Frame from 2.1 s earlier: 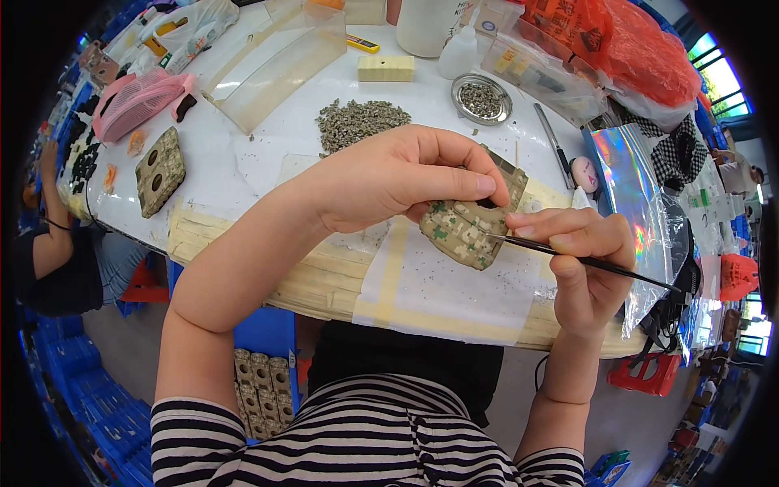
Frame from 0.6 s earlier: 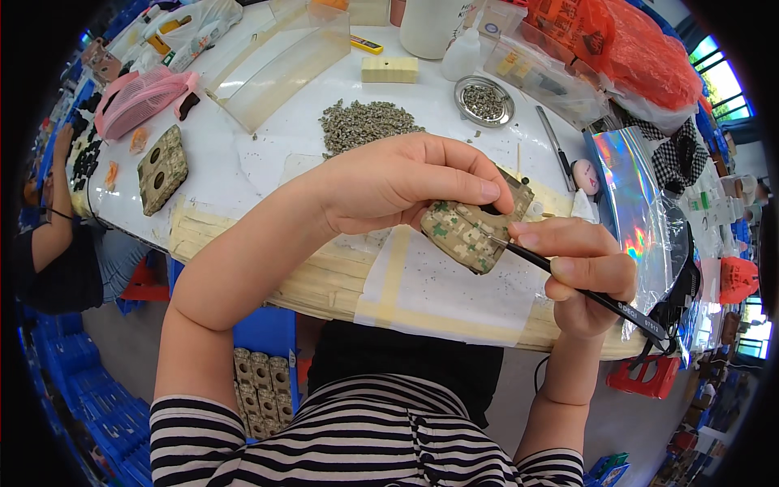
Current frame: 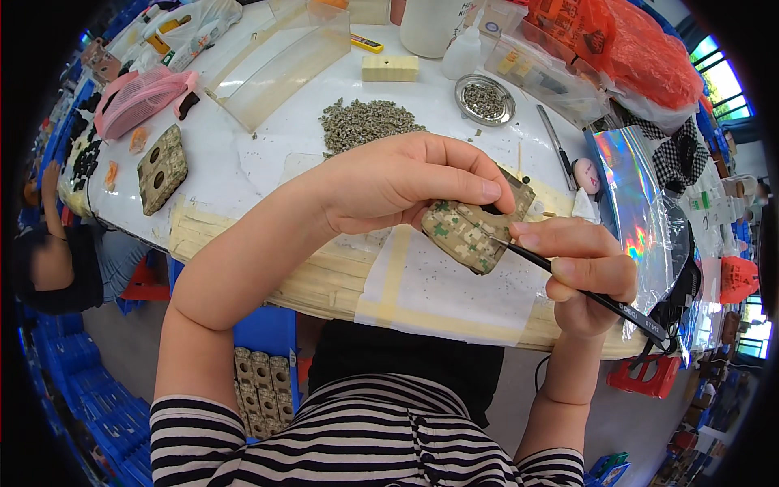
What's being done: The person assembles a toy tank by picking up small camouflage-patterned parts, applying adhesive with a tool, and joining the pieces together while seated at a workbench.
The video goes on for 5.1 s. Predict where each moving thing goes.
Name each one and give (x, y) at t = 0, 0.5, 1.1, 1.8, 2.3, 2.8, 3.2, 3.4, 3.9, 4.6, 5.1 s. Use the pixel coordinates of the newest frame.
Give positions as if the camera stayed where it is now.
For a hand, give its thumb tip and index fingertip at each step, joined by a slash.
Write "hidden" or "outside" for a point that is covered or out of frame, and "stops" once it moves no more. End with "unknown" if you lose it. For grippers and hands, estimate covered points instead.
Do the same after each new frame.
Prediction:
camouflage toy tank hull: (477, 219) (478, 220) (478, 221) (479, 221) (478, 222) (478, 222) (478, 223) (478, 223) (477, 224) (477, 223) (476, 199)
black tweezers: (584, 290) (584, 277) (588, 272) (589, 265) stops
right hand: (532, 298)/(559, 267) (543, 292)/(560, 261) (546, 282)/(563, 255) (555, 276)/(567, 249) stops

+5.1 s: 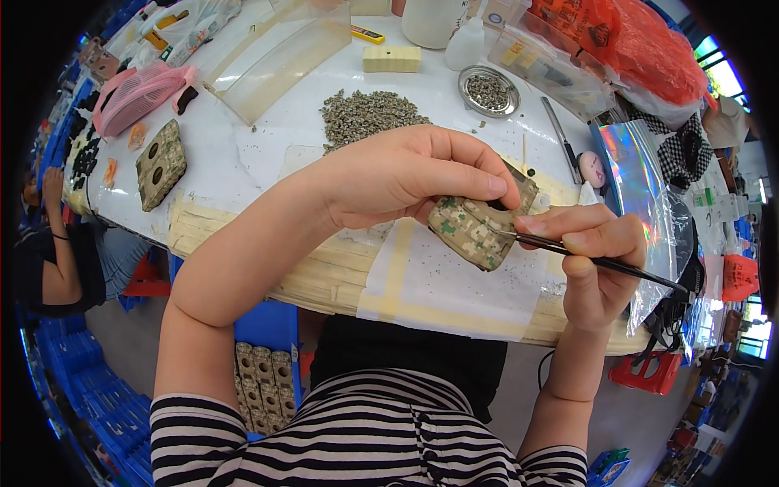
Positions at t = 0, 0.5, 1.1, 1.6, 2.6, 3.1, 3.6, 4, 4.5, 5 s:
camouflage toy tank hull: (481, 192) (480, 166) (482, 130) (373, 44) (237, 328) (250, 324) (249, 323) (253, 325) (238, 318) (232, 320)
black tweezers: (596, 259) (637, 235) (652, 204) (648, 197) (641, 194) (658, 202) (651, 195) (649, 201) (646, 202) (642, 199)
right hand: (564, 269)/(575, 243) (646, 248)/(634, 208) (663, 202)/(637, 177) (660, 199)/(635, 178) (656, 198)/(627, 168) (663, 200)/(634, 178) (661, 195)/(632, 175) (659, 202)/(630, 176) (653, 200)/(625, 175) (664, 209)/(637, 168)

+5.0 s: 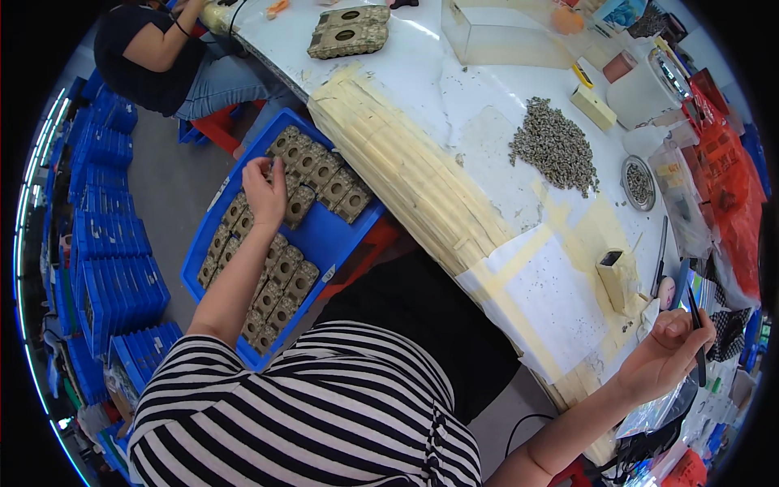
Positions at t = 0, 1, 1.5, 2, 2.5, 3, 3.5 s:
camouflage toy tank hull: (348, 40) (649, 179) (647, 234) (633, 211) (633, 227) (633, 242) (632, 243)
black tweezers: (697, 334) (687, 350) (661, 344) (651, 347) (660, 353) (686, 326) (682, 322)
thin glue applicator stick: (646, 298) (646, 298) (646, 298) (646, 298) (665, 304) (681, 284) (676, 281)
left hand: (291, 156)/(277, 155) (643, 197)/(655, 151) (670, 223)/(666, 203) (643, 172)/(650, 190) (644, 186)/(650, 208) (646, 201)/(651, 219) (646, 203)/(648, 221)
right hand: (706, 349)/(706, 311) (698, 329)/(691, 324) (633, 298)/(657, 327) (656, 312)/(662, 312) (661, 316)/(672, 316) (686, 293)/(682, 287) (683, 291)/(677, 286)

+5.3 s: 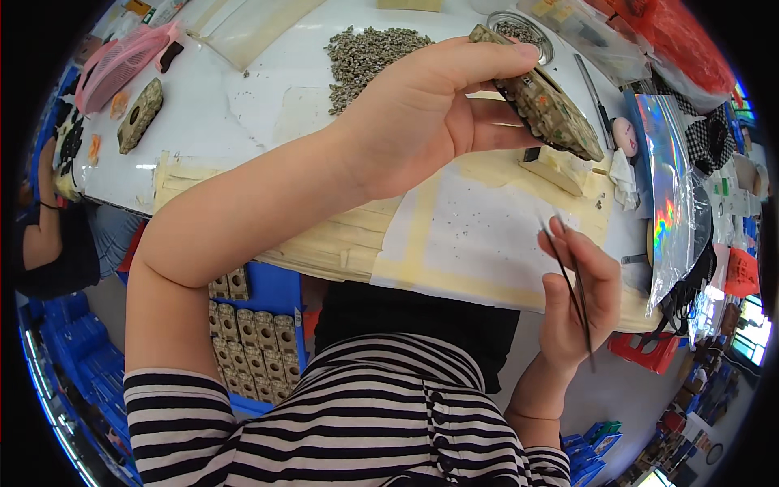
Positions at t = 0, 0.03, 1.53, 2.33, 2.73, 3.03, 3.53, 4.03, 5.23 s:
black tweezers: (571, 287) (574, 293) (534, 275) (535, 276) (534, 275) (535, 275) (535, 275) (537, 274) (560, 253)
right hand: (548, 277)/(580, 230) (541, 279)/(567, 239) (499, 257)/(504, 253) (501, 258)/(506, 254) (500, 258)/(504, 255) (500, 258)/(505, 257) (500, 257)/(505, 256) (504, 260)/(509, 256) (527, 234)/(530, 236)

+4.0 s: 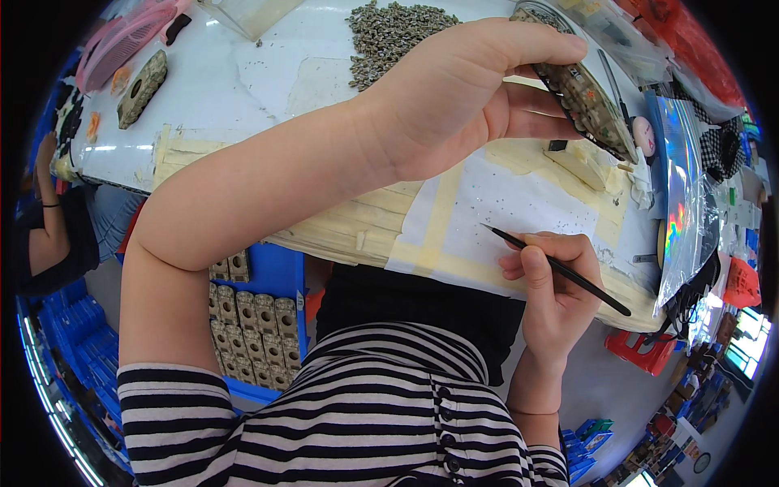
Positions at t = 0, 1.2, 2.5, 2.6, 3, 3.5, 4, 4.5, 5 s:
camouflage toy tank hull: hidden (573, 90) (573, 88) (573, 88) (573, 88) (561, 97) (564, 123) stops
black tweezers: (559, 267) (581, 247) (582, 244) (582, 243) (584, 245) (674, 279) (685, 239) stops
right hand: (526, 250)/(530, 246) (549, 224)/(552, 227) (552, 220)/(553, 222) (552, 220)/(553, 222) (555, 221)/(556, 223) (671, 266)/(664, 256) (661, 208)/(659, 196) stops

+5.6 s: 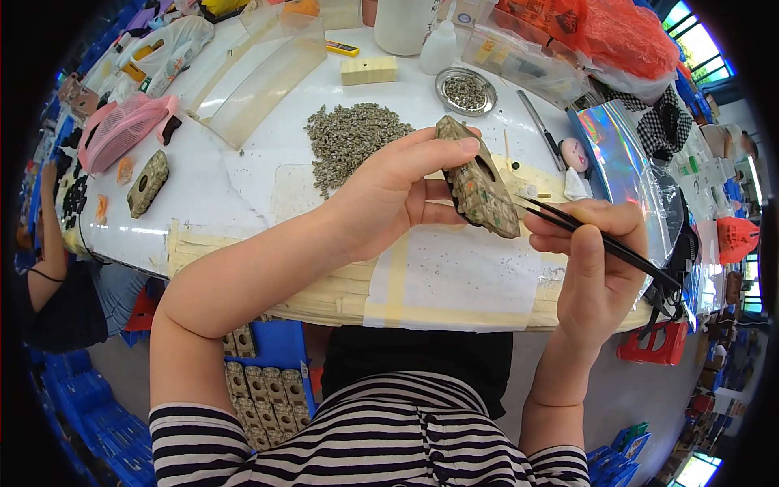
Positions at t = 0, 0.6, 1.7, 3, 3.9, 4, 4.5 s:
black tweezers: (601, 240) (584, 244) (583, 229) (573, 232) (583, 276) (580, 274) (578, 272)
left hand: (465, 138)/(484, 145) (449, 129)/(475, 135) (454, 135)/(481, 149) (447, 127)/(479, 141) (440, 123)/(469, 139) stops
right hand: (580, 227)/(580, 216) (574, 208)/(574, 201) (558, 190)/(552, 190) (559, 200)/(565, 192) (568, 265)/(560, 255) (564, 259)/(554, 252) (559, 257)/(549, 253)

